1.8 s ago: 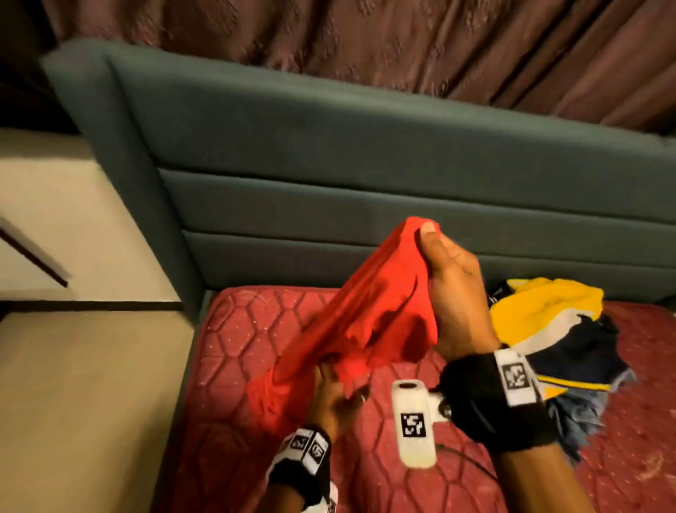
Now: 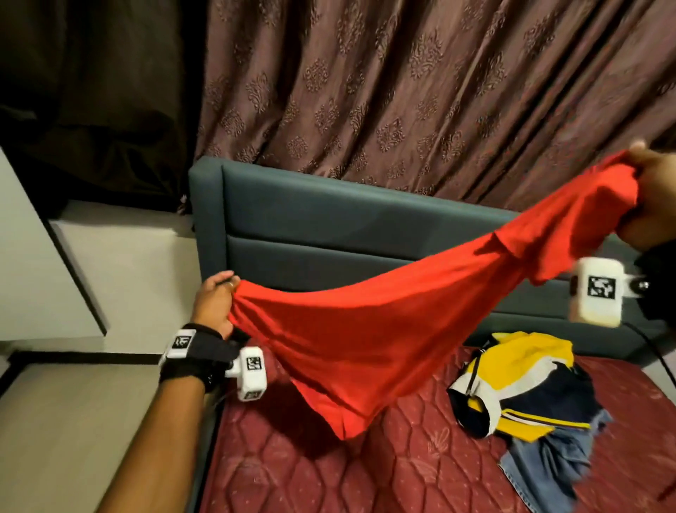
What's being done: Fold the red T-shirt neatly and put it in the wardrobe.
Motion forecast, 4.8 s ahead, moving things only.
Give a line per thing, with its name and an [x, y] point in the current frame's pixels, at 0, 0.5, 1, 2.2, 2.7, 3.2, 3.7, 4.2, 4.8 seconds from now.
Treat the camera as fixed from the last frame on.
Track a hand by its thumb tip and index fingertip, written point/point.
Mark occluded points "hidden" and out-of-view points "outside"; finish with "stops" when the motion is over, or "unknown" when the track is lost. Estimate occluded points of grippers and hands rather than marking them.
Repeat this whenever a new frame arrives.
red T-shirt: hidden [391, 317] [431, 390] [378, 392] [379, 331] [352, 390] [376, 334] [382, 320] [405, 290]

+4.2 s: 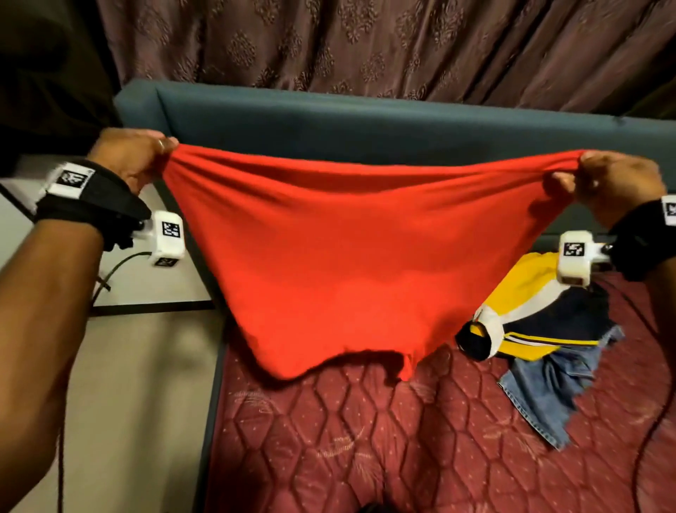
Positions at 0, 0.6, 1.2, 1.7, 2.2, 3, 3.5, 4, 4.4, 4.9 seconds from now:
red T-shirt: [354, 259] [374, 222] [339, 331] [339, 367] [342, 402] [347, 425] [348, 434] [348, 438] [343, 437] [345, 417]
left hand: [174, 139]/[167, 148] [163, 165]/[158, 160] [216, 367]/[218, 362] [223, 442]/[229, 436] [207, 495]/[215, 493] outside [421, 508]/[403, 476] outside/[398, 494] [410, 488]/[407, 477] [393, 463]/[390, 452]
right hand: [560, 158]/[572, 168] [599, 188]/[593, 192] [483, 353]/[479, 353] [468, 422]/[466, 419] [496, 480]/[491, 471] outside/[488, 506] outside/[479, 500] [482, 509]/[483, 507] [435, 457]/[440, 445] [465, 402]/[464, 398]

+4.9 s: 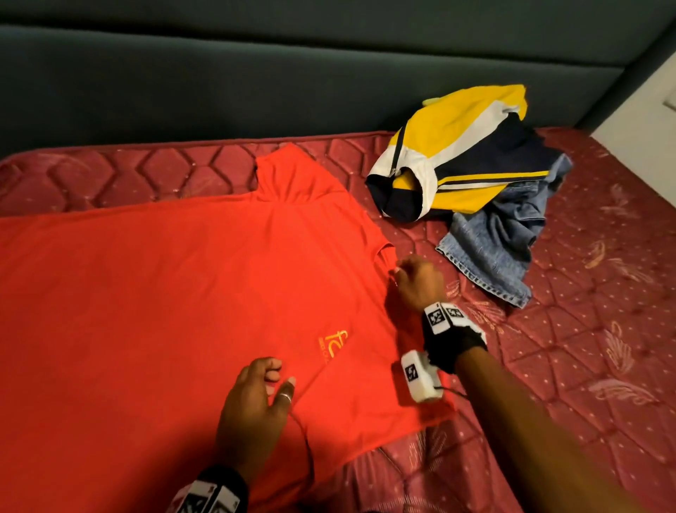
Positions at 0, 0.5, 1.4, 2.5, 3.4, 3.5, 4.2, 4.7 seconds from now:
red T-shirt: [211, 338] [228, 321] [228, 308] [204, 287] [201, 344] [208, 351] [206, 356] [208, 368]
left hand: [292, 384]/[283, 367] [285, 378]/[281, 351] [209, 313]/[215, 334] [227, 303]/[218, 333] [96, 396]/[107, 424] outside outside outside
right hand: [397, 273]/[395, 270] [406, 234]/[412, 237] [334, 199]/[338, 201] [349, 257]/[329, 233] [434, 359]/[439, 358] [452, 389]/[463, 396] [434, 407]/[445, 409] [457, 433]/[449, 426]

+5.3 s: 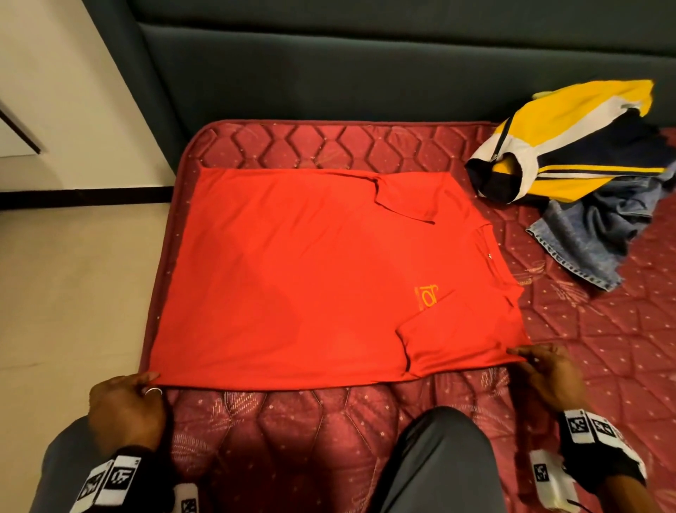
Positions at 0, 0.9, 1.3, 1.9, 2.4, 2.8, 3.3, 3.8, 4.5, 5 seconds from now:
red T-shirt: [338, 275] [333, 247] [336, 246] [336, 277] [324, 290] [328, 302] [328, 291] [333, 304] [337, 302] [341, 302]
left hand: [150, 393]/[153, 382] [174, 267]/[166, 275] [183, 316]/[181, 332] [157, 355]/[140, 365] [173, 230]/[168, 222] [209, 210]/[211, 191] [185, 216]/[186, 205] [150, 322]/[162, 298] [229, 305]/[221, 276] [190, 290]/[161, 295]
right hand: [523, 376]/[515, 358] [478, 253]/[492, 263] [499, 291]/[500, 308] [517, 332]/[523, 326] [476, 247]/[485, 245] [431, 216]/[421, 198] [457, 221]/[453, 210] [459, 293]/[468, 283] [353, 286]/[364, 267] [267, 305]/[283, 273]

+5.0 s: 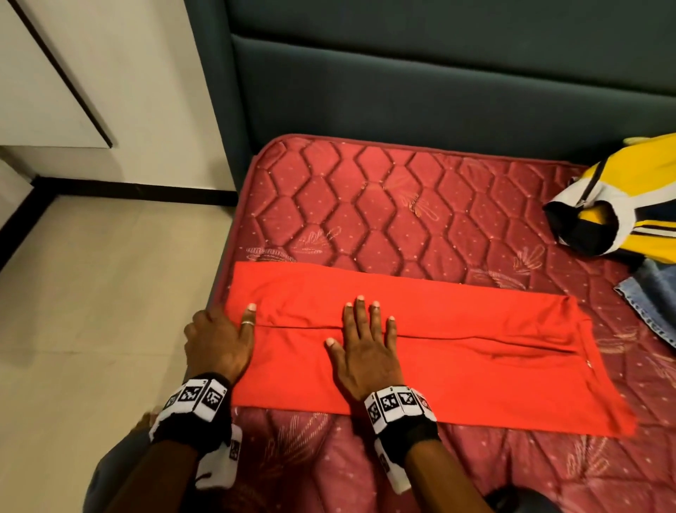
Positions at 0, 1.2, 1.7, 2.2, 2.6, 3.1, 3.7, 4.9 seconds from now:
red T-shirt: [412, 347] [481, 353] [473, 355] [399, 350] [338, 346] [402, 348] [398, 349] [405, 368]
left hand: [254, 311]/[221, 311] [487, 355]/[451, 316] [383, 324]/[350, 327] [301, 318]/[306, 302] [254, 306]/[260, 272] [469, 336]/[432, 324] [365, 374]/[333, 361] [357, 348]/[349, 335]
right hand: [332, 339]/[348, 305] [520, 357]/[538, 344] [430, 341]/[443, 318] [351, 333]/[367, 308] [309, 318]/[327, 291] [553, 389]/[549, 368] [455, 398]/[461, 421] [447, 406]/[487, 383]

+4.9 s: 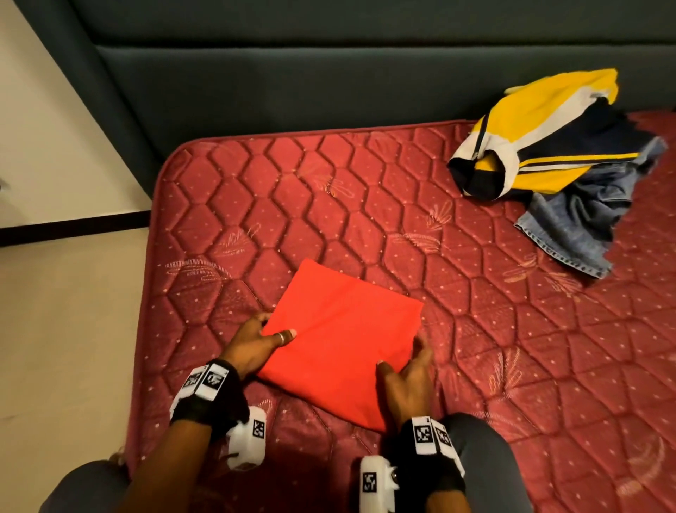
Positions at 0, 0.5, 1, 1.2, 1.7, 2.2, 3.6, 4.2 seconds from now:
red T-shirt: [340, 341] [323, 365] [321, 364] [306, 359] [17, 257] hidden hidden hidden
left hand: [291, 333]/[283, 324] [271, 391]/[255, 358] [282, 391]/[281, 335] [260, 385]/[258, 324] outside unknown
right hand: [379, 364]/[412, 334] [389, 367]/[399, 337] [375, 367]/[362, 325] [367, 358]/[354, 316] [61, 243]/[138, 195] unknown

